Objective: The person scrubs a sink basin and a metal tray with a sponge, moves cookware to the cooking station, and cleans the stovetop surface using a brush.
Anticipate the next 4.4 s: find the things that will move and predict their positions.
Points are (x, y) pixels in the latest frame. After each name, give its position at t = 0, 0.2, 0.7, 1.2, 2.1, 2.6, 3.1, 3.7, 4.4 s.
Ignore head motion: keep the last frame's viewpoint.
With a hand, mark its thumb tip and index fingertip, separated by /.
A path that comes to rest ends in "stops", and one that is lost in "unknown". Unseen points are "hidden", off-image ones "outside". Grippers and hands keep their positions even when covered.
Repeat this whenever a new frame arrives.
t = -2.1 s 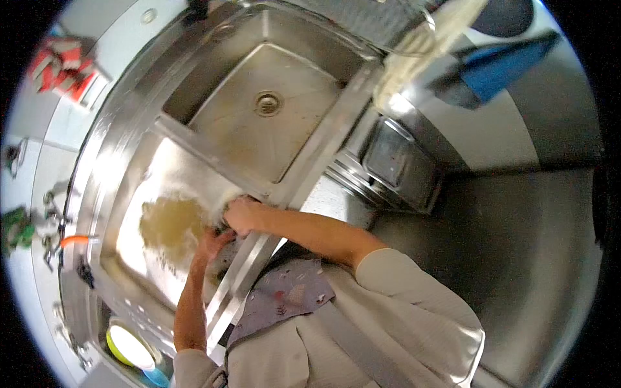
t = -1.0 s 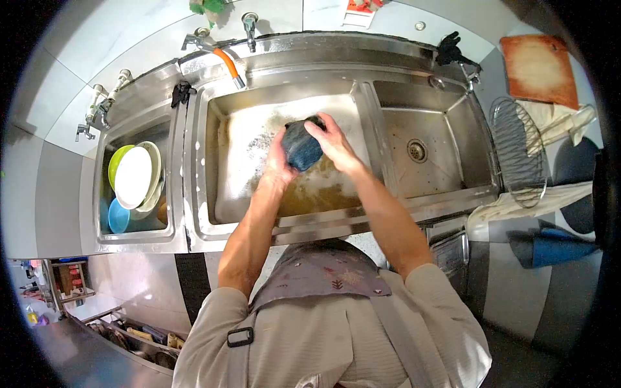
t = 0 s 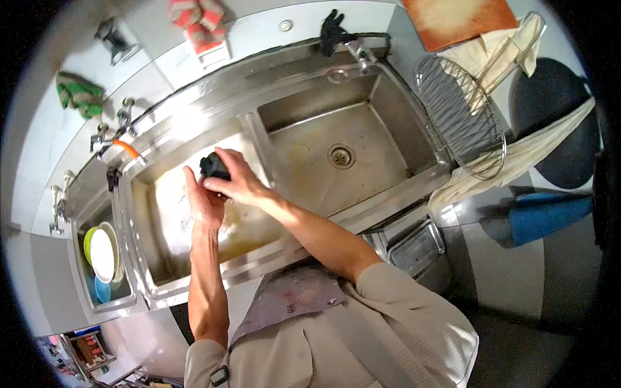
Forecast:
dark blue-gray scouring cloth: (214, 169) (309, 124) (382, 125) (329, 97) (283, 109) (354, 109) (283, 114) (285, 158) (337, 201)
left hand: (187, 169)/(215, 161) (308, 138)/(296, 120) (299, 161)/(296, 156) (303, 161)/(298, 156) (296, 159)/(294, 160) (294, 158)/(292, 160) (278, 146)/(275, 129) (269, 142)/(266, 129) (270, 148)/(273, 135)
right hand: (210, 184)/(217, 149) (310, 119)/(305, 114) (376, 120)/(388, 125) (321, 100)/(337, 94) (275, 112)/(293, 109) (362, 101)/(371, 106) (274, 122)/(281, 115) (291, 174)/(283, 161) (357, 199)/(356, 194)

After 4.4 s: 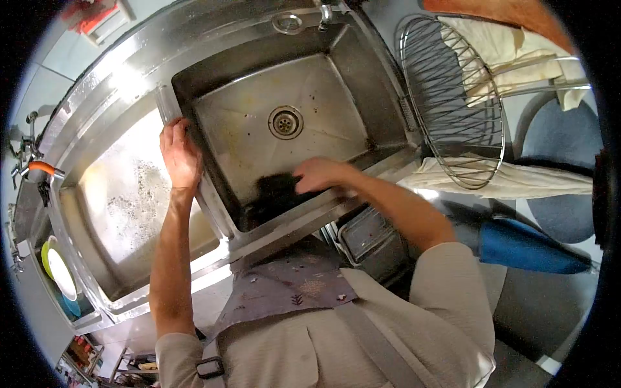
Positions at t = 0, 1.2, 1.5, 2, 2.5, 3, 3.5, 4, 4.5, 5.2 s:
dark blue-gray scouring cloth: (278, 190) (369, 143) (323, 64) (365, 141) (338, 83) (321, 73) (228, 92) (242, 173) (245, 101) (251, 209)
left hand: (185, 138)/(187, 121) (186, 137)/(188, 125) (187, 136)/(189, 124) (193, 141)/(188, 132) (191, 135)/(187, 128) (195, 136)/(190, 130) (202, 135)/(195, 128) (202, 136)/(194, 127) (197, 142)/(192, 120) (197, 137)/(193, 128)
right hand: (302, 190)/(301, 179) (376, 132)/(379, 130) (344, 69)/(336, 64) (383, 135)/(381, 134) (345, 101)/(338, 88) (313, 87)/(318, 75) (212, 112)/(211, 101) (254, 185)/(248, 187) (246, 92)/(235, 84) (258, 208)/(234, 197)

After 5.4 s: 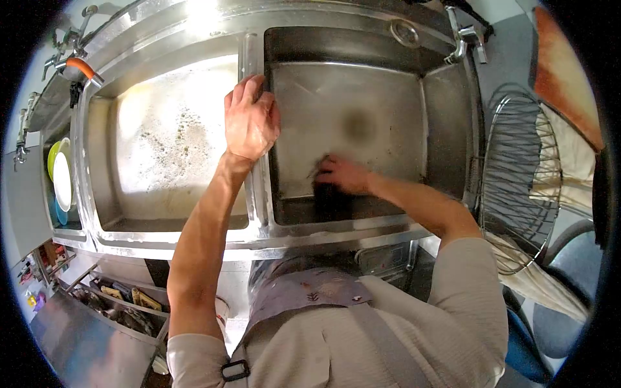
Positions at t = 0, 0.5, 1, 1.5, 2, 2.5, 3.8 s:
dark blue-gray scouring cloth: (331, 192) (338, 188) (373, 120) (365, 105) (334, 77) (354, 110) (362, 123)
right hand: (336, 185)/(317, 177) (355, 203)/(348, 187) (389, 121)/(385, 102) (361, 134)/(370, 113) (315, 86)/(327, 69) (350, 127)/(336, 109) (366, 119)/(383, 120)

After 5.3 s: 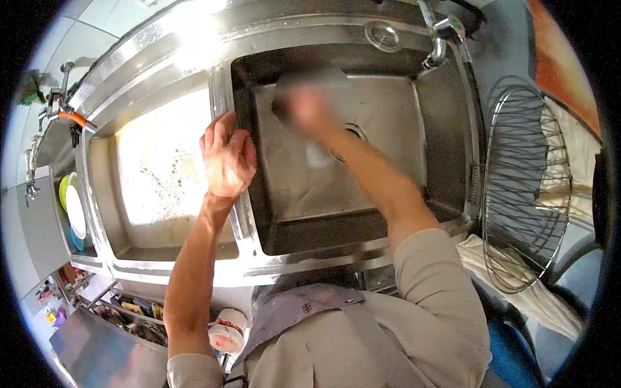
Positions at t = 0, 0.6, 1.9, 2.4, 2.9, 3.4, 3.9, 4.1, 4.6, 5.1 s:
dark blue-gray scouring cloth: (291, 103) (357, 155) (369, 90) (277, 108) (317, 131) (294, 146) (343, 147) (335, 152) (378, 134) (165, 198)
left hand: (247, 141)/(247, 131) (243, 144)/(243, 133) (245, 141)/(242, 130) (244, 142)/(243, 131) (243, 143)/(242, 131) (244, 140)/(244, 128) (243, 143)/(244, 132) (243, 143)/(242, 133) (244, 142)/(243, 135) (162, 191)/(174, 184)
right hand: (292, 107)/(284, 97) (359, 152)/(364, 136) (370, 117)/(374, 95) (281, 112)/(271, 111) (327, 131)/(317, 121) (296, 169)/(287, 148) (344, 159)/(343, 141) (348, 180)/(335, 171) (386, 134)/(389, 114) (158, 202)/(160, 181)

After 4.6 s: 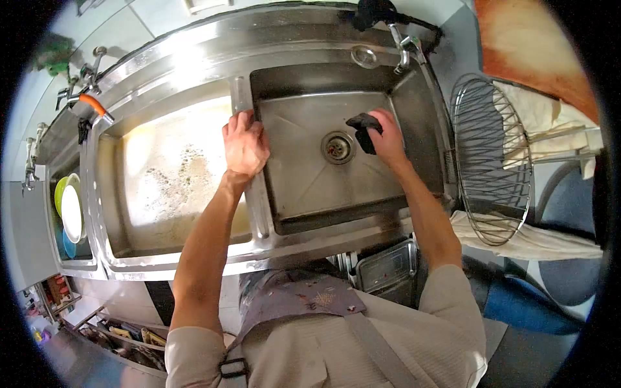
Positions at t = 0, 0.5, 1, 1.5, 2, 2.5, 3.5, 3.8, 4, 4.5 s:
dark blue-gray scouring cloth: (365, 130) (198, 171) (195, 182) (185, 199) (190, 217) (189, 211) (193, 177) (182, 186) (192, 183) (175, 189)
left hand: (262, 133)/(260, 128) (181, 175)/(194, 169) (195, 219)/(191, 194) (190, 201)/(184, 194) (188, 221)/(191, 211) (185, 207)/(185, 198) (157, 183)/(164, 185) (157, 177)/(166, 173) (158, 184)/(166, 185) (166, 178)/(175, 179)
right hand: (371, 129)/(372, 113) (182, 177)/(185, 160) (197, 208)/(195, 195) (415, 56)/(425, 48) (424, 52)/(418, 32) (333, 83)/(329, 61) (192, 172)/(204, 161) (160, 194)/(169, 192) (197, 161)/(208, 153) (161, 184)/(164, 183)

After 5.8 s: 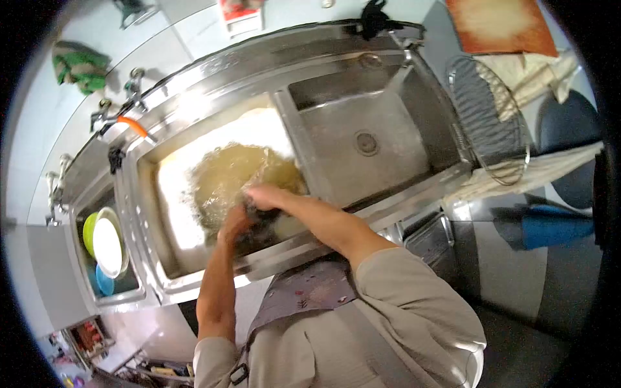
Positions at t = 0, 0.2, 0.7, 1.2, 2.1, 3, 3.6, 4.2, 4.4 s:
dark blue-gray scouring cloth: (258, 221) (260, 221) (274, 211) stops
left hand: (252, 216)/(246, 208) (245, 211)/(246, 210) (235, 208)/(226, 199) (255, 219)/(245, 211) (285, 197)/(275, 190) (289, 203)/(279, 196) (290, 205)/(281, 199) stops
right hand: (256, 195)/(255, 195) (269, 197)/(264, 190) (262, 193)/(251, 190) (404, 132)/(400, 127) (348, 111)/(355, 102) (332, 207)/(330, 204) (346, 203)/(345, 202) (319, 172)/(308, 164) (295, 133)/(288, 119)

